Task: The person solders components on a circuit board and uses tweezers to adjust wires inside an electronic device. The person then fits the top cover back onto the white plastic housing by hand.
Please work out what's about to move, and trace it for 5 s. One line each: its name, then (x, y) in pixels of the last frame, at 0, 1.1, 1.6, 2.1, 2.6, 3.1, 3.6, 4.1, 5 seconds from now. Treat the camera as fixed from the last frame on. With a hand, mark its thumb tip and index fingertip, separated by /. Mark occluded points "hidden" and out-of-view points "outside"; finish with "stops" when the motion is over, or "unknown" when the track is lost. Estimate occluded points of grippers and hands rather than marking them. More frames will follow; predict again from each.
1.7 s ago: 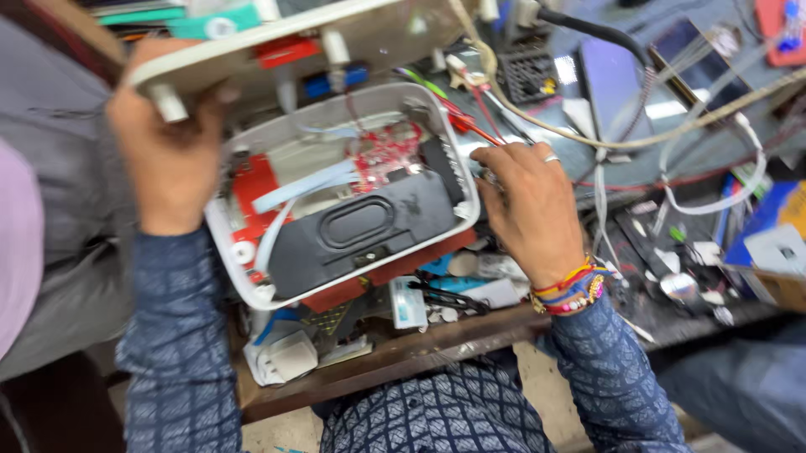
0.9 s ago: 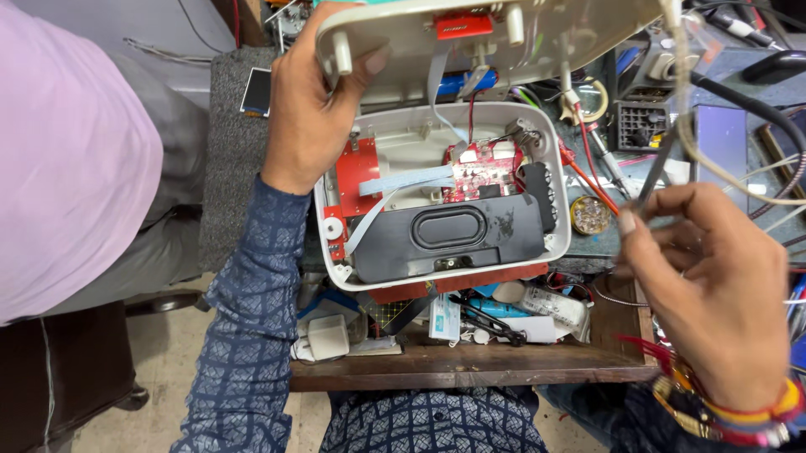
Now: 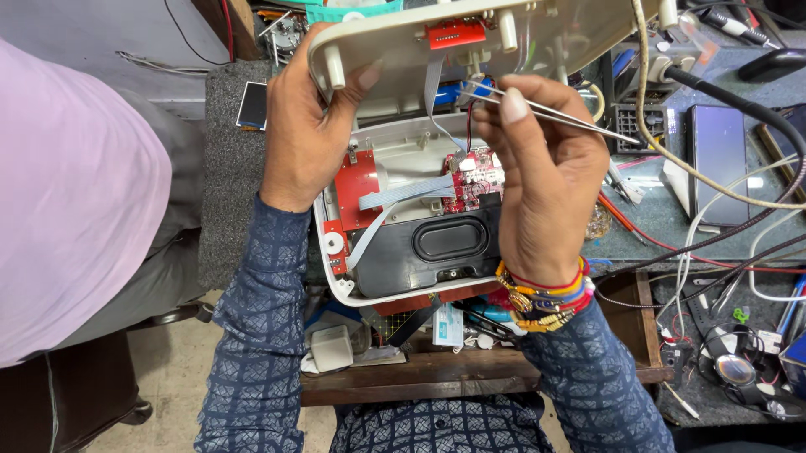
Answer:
white plastic top cover: (485, 48) (478, 46) (488, 31) (500, 31) (509, 35) (497, 35) (497, 44) (502, 40) (476, 43)
metal tweezers: (552, 115) (523, 124) (531, 106) (538, 87) (533, 91) (552, 110) (567, 146) (528, 149) (479, 24)
left hand: (382, 68)/(363, 43) (377, 62)/(363, 27) (377, 61)/(357, 24) (380, 63)/(362, 29) (420, 101)/outside (451, 66)/(408, 19) (450, 70)/(409, 31) (453, 72)/(411, 22) (444, 77)/(413, 27)
right hand: (517, 101)/(511, 84) (514, 131)/(509, 99) (504, 79)/(480, 79) (479, 72)/(478, 73) (471, 58)/(485, 50) (553, 106)/(553, 25) (556, 151)/(569, 98) (503, 135)/(518, 108) (481, 92)/(471, 75)

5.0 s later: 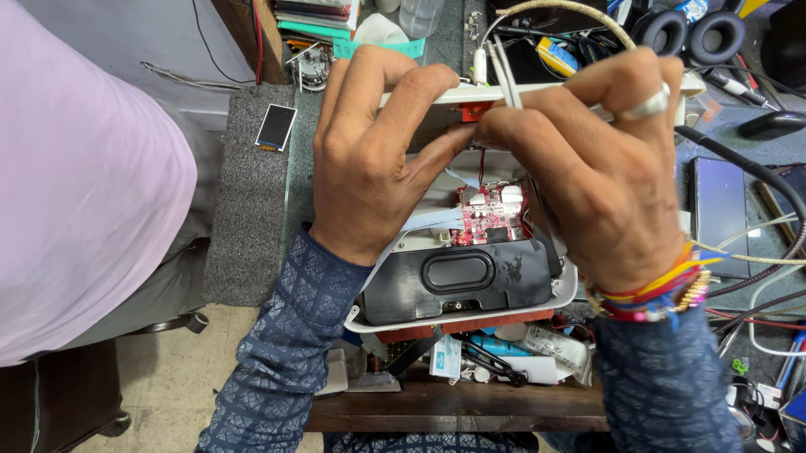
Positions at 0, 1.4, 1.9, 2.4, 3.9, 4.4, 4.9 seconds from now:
white plastic top cover: (504, 101) (523, 104) (525, 103) (524, 105) (522, 103) (515, 102) (514, 106)
metal tweezers: (509, 86) (566, 205) (560, 196) (567, 188) (590, 174) (594, 169) (591, 168)
left hand: (469, 126)/(447, 84) (474, 126)/(443, 90) (475, 125)/(443, 90) (476, 128)/(446, 96) (456, 138)/(439, 92) (450, 134)/(440, 97) (396, 122)/(437, 98)
right hand: (505, 145)/(498, 130) (526, 174)/(547, 172) (522, 166)/(539, 164) (524, 160)/(546, 149) (530, 146)/(578, 146) (531, 146)/(576, 145) (536, 147)/(564, 140)

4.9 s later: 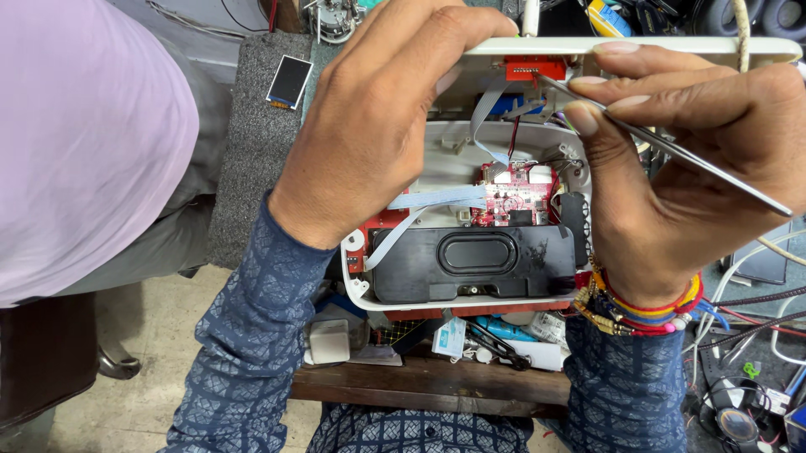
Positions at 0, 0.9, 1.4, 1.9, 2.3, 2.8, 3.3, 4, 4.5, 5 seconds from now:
white plastic top cover: (582, 57) (579, 57) (572, 59) (576, 56) (578, 59) (596, 51) (587, 66) (581, 84) stops
metal tweezers: (664, 146) (656, 147) (659, 149) (654, 151) (685, 152) (702, 229) (608, 147) (785, 228) (644, 202) (638, 183)
left hand: (427, 69)/(485, 38) (432, 61)/(477, 42) (429, 64)/(473, 46) (425, 66)/(475, 48) (423, 63)/(474, 42) (502, 112)/(482, 33) (503, 106)/(472, 52) (520, 120)/(472, 58) (525, 117)/(479, 55) (519, 121)/(475, 55)
right hand: (594, 115)/(635, 108) (591, 126)/(642, 120) (589, 116)/(634, 112) (578, 112)/(630, 115) (637, 112)/(670, 121) (667, 145)/(664, 129) (560, 141)/(564, 138) (763, 190)/(713, 134) (592, 169)/(621, 158) (584, 160)/(620, 148)

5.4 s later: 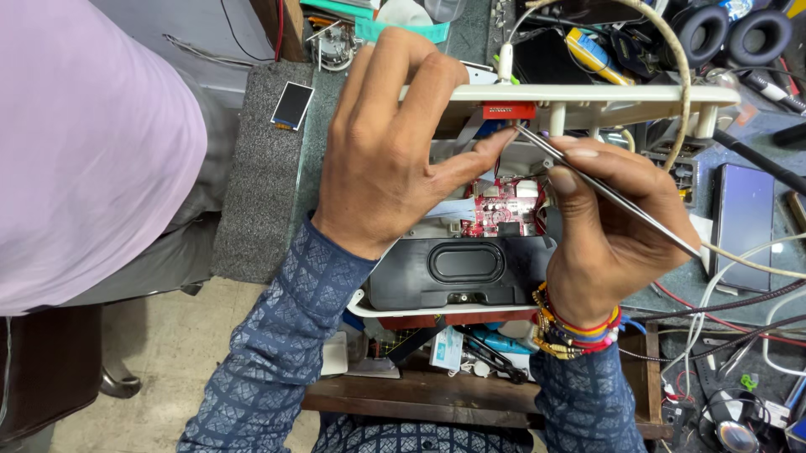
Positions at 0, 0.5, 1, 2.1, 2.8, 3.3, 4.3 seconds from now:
white plastic top cover: (554, 103) (549, 106) (544, 113) (540, 114) (543, 114) stops
metal tweezers: (608, 191) (599, 192) (603, 195) (606, 177) (597, 176) stops
left hand: (502, 132)/(460, 78) (504, 130)/(454, 87) (497, 143)/(459, 92) (468, 147)/(457, 94) (446, 119)/(453, 102) (446, 122)/(454, 97) (473, 158)/(458, 86)
right hand: (558, 161)/(587, 156) (553, 161)/(577, 158) (552, 159)/(581, 160) (549, 146)/(577, 151) (539, 142)/(566, 155) (541, 137)/(574, 153) (540, 139)/(573, 155)

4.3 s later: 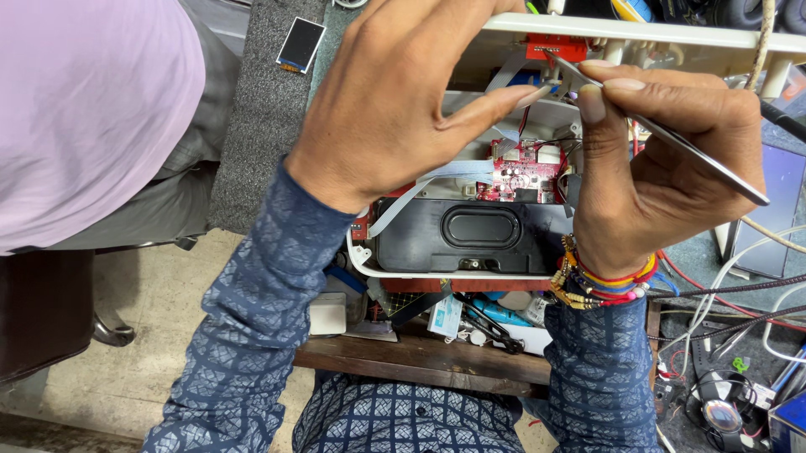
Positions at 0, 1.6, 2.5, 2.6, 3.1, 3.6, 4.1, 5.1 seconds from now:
metal tweezers: (656, 127) (655, 128) (636, 141) (659, 139) (651, 133) (718, 160) (662, 159) (683, 138)
left hand: (511, 99)/(505, 1) (510, 95)/(485, 11) unknown
right hand: (592, 80)/(630, 101) (587, 75)/(627, 96) (575, 83)/(613, 104) (592, 84)/(633, 103) (584, 84)/(628, 101) (628, 104)/(678, 111) (614, 118)/(639, 112) (623, 101)/(634, 109)

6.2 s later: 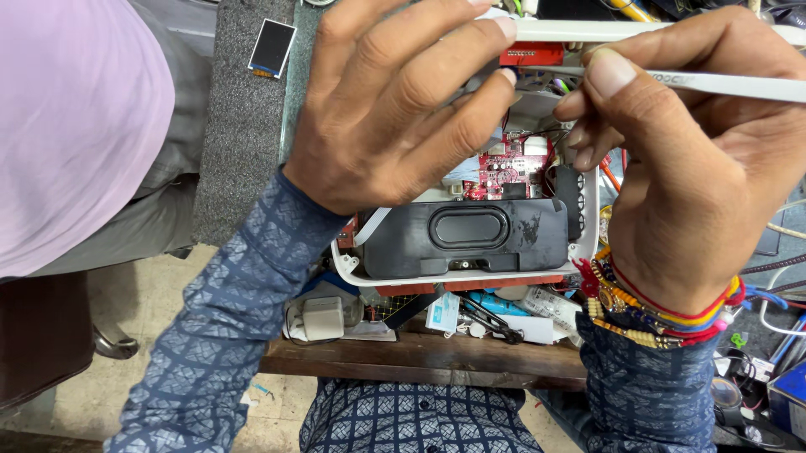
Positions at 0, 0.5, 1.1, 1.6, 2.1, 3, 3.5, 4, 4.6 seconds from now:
white plastic top cover: (594, 35) (599, 40) (600, 42) (593, 47) (595, 48) (598, 47) (593, 48) stops
metal tweezers: (667, 79) (684, 78) (701, 107) (652, 135) (650, 127) (663, 127) stops
left hand: (458, 105)/(491, 80) (478, 99)/(508, 83) (476, 100)/(509, 79) (478, 102)/(510, 82) (476, 99)/(512, 82) (479, 102)/(512, 83) (482, 104)/(517, 87) (482, 104)/(516, 88) (488, 103)/(523, 85)
right hand: (617, 73)/(621, 82) (615, 72)/(613, 87) (629, 91)/(637, 103) (577, 109)/(601, 107) (580, 102)/(597, 105) (585, 98)/(602, 102) (587, 97)/(614, 103) stops

